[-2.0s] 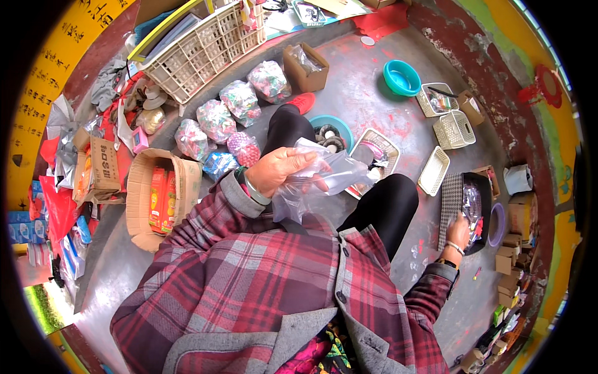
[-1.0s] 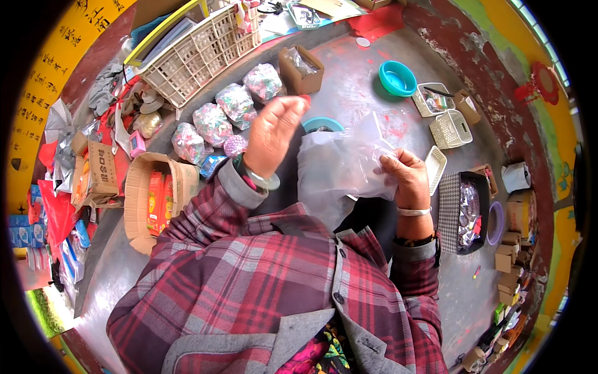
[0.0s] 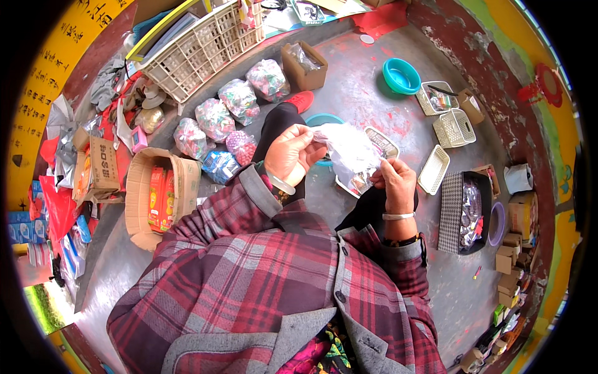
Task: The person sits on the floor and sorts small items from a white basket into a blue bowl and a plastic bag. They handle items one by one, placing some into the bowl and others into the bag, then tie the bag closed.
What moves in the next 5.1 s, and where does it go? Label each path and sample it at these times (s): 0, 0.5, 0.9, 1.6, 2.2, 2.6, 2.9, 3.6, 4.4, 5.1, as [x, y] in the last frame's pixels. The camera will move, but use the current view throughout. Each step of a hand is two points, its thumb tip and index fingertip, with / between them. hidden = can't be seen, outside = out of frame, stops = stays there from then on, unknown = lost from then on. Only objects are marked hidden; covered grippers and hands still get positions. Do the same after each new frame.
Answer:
clear plastic bag: [349, 152] [351, 157] [344, 168] [355, 166] [380, 108] [359, 139] [346, 132] [340, 119] stops
left hand: [309, 132]/[312, 131] [310, 130]/[313, 133] [335, 150]/[332, 149] [311, 148]/[312, 135] [325, 81]/[329, 77] [333, 134]/[328, 136] [322, 108]/[323, 118] [318, 102]/[321, 112] stops
right hand: [384, 160]/[379, 167] [399, 163]/[402, 146] [369, 164]/[373, 152] [407, 157]/[408, 151] [432, 110]/[428, 106] [389, 160]/[387, 158] [378, 169]/[378, 168] [357, 191]/[363, 192] [356, 188]/[359, 186] [347, 185]/[353, 188]

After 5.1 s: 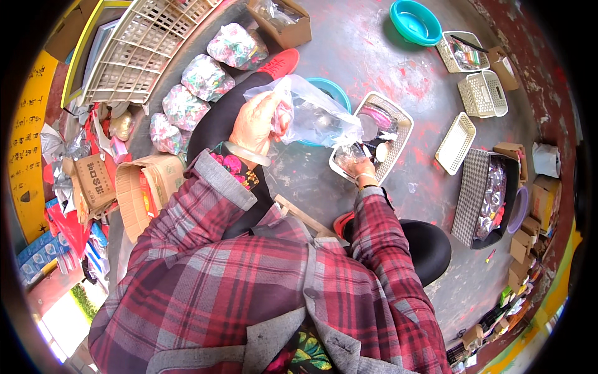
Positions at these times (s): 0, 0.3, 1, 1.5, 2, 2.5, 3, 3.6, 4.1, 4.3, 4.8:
clear plastic bag: [313, 114] [313, 118] [329, 144] [252, 226] [236, 224] [223, 216] [213, 220] [216, 221] [224, 234] [261, 210] [323, 249]
packet of red and gold hair combs: [349, 159] [352, 162] [413, 172] [256, 280] [225, 278] [197, 275] [176, 272] [173, 259] [175, 299] [196, 291] [293, 280]
left hand: [277, 92]/[286, 106] [280, 92]/[288, 106] [301, 117]/[319, 128] [210, 206]/[243, 204] [159, 217]/[187, 203] [164, 224]/[188, 212] [176, 250]/[180, 234] [165, 235]/[174, 235] [159, 229]/[173, 233] [164, 186]/[178, 197] [293, 243]/[286, 247]
right hand: [350, 161]/[357, 161] [354, 159]/[360, 161] [419, 156]/[415, 132] [310, 218]/[303, 195] [272, 228]/[271, 222] [234, 200]/[237, 190] [272, 219]/[273, 211] [251, 205]/[242, 189] [300, 208]/[302, 199] [349, 194]/[350, 186] [356, 245]/[359, 242]

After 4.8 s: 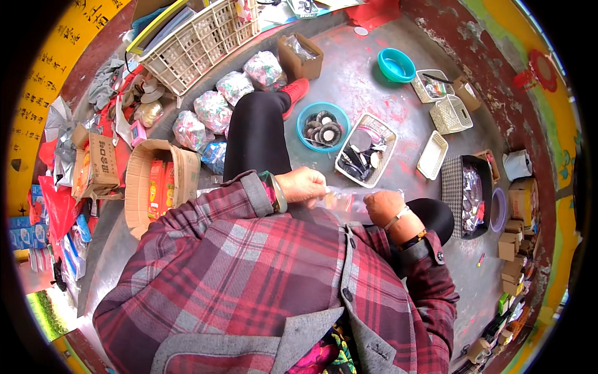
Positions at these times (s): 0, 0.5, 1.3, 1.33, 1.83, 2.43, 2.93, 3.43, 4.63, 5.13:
clear plastic bag: [348, 204] [341, 186] [324, 125] [324, 126] [330, 129] [334, 126] [332, 127] [333, 128] [338, 131] [341, 127]
packet of red and gold hair combs: [338, 201] [340, 186] [323, 125] [323, 126] [325, 130] [329, 126] [328, 127] [328, 129] hidden hidden
small round white mirror: [376, 160] [376, 160] [376, 160] [376, 160] [376, 160] [376, 160] [373, 155] hidden [329, 118] [329, 118]
left hand: [327, 190]/[320, 196] [325, 162]/[320, 170] [307, 118]/[309, 123] [307, 118]/[308, 122] [311, 124]/[308, 125] [319, 124]/[319, 125] [316, 124]/[317, 125] [317, 126]/[318, 127] [327, 142]/[323, 142] [319, 117]/[321, 119]
right hand: [372, 204]/[373, 205] [375, 192]/[376, 194] [347, 126]/[339, 114] [347, 126]/[339, 115] [384, 143]/[382, 141] [358, 167]/[360, 163] [366, 161]/[368, 159] [363, 163]/[361, 161] [366, 130]/[367, 127] [359, 157]/[360, 155]

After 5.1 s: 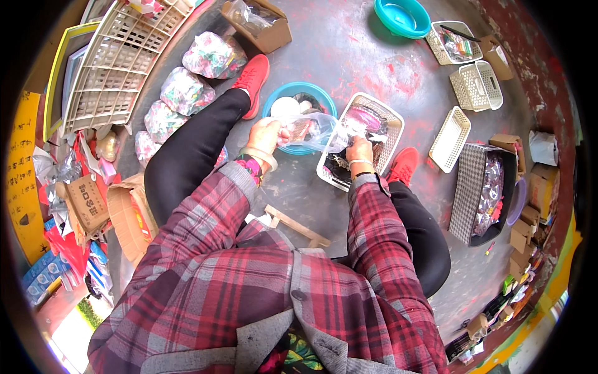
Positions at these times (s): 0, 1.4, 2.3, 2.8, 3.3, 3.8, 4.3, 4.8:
clear plastic bag: [313, 132] [295, 134] [314, 131] [319, 132] [319, 134] [304, 132] [299, 133] [299, 132]
packet of black hairpins: [348, 150] [294, 133] [298, 133] hidden hidden hidden hidden hidden
packet of dark hair clips: hidden hidden [342, 162] [349, 161] [369, 158] [327, 134] [304, 133] [298, 132]
left hand: [280, 124]/[284, 125] [267, 117]/[273, 119] [281, 122]/[287, 125] [287, 125]/[291, 127] [288, 126]/[292, 128] [293, 127]/[294, 122] [272, 118]/[279, 121] [271, 120]/[279, 121]
right hand: [352, 146]/[354, 140] [304, 139]/[307, 131] [346, 164]/[350, 156] [359, 152]/[357, 149] [382, 146]/[373, 143] [324, 130]/[319, 132] [306, 125]/[308, 123] [319, 121]/[316, 133]

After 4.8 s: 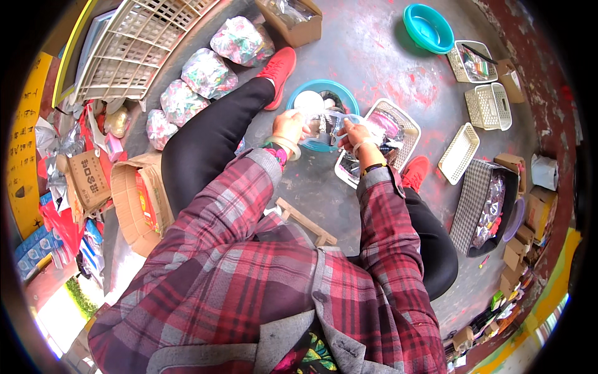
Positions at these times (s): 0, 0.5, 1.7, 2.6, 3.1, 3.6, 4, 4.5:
black hair comb packet: hidden hidden hidden hidden hidden [363, 167] [364, 165] [383, 159]
right hand: [345, 121]/[340, 132] [339, 133]/[337, 128] [319, 125]/[321, 124] [370, 169]/[370, 166] [402, 160]/[404, 158] [366, 173]/[368, 171] [373, 171]/[375, 170] [380, 168]/[395, 155]

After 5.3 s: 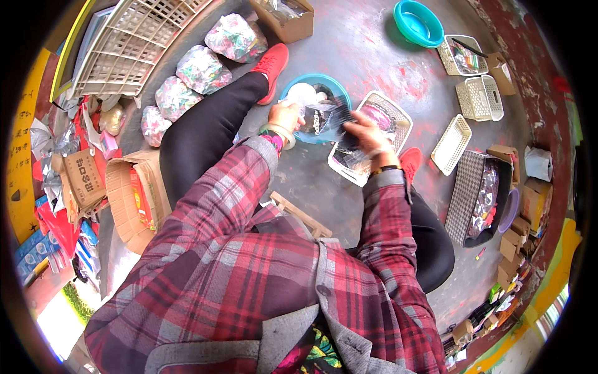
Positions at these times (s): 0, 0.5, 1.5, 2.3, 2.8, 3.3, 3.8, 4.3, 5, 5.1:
black hair comb packet: [349, 131] [305, 119] [312, 123] [311, 123] [314, 123] [314, 123] [313, 122] [313, 124] [311, 118] [308, 118]
clear packet of brown hairpins: hidden hidden hidden [362, 161] [362, 161] [363, 157] [366, 138] [354, 140] [372, 121] [355, 121]
left hand: [296, 104]/[302, 108] [289, 106]/[295, 109] [294, 110]/[299, 113] [294, 112]/[298, 113] [291, 113]/[298, 116] [295, 114]/[300, 116] [297, 113]/[301, 116] [299, 116]/[299, 117] [292, 102]/[297, 103] [291, 103]/[296, 104]
right hand: [348, 124]/[348, 116] [309, 116]/[307, 116] [378, 156]/[383, 162] [394, 129]/[392, 131] [356, 154]/[352, 148] [353, 159]/[354, 159] [369, 144]/[372, 146] [357, 146]/[362, 146] [385, 124]/[385, 128] [363, 122]/[362, 126]

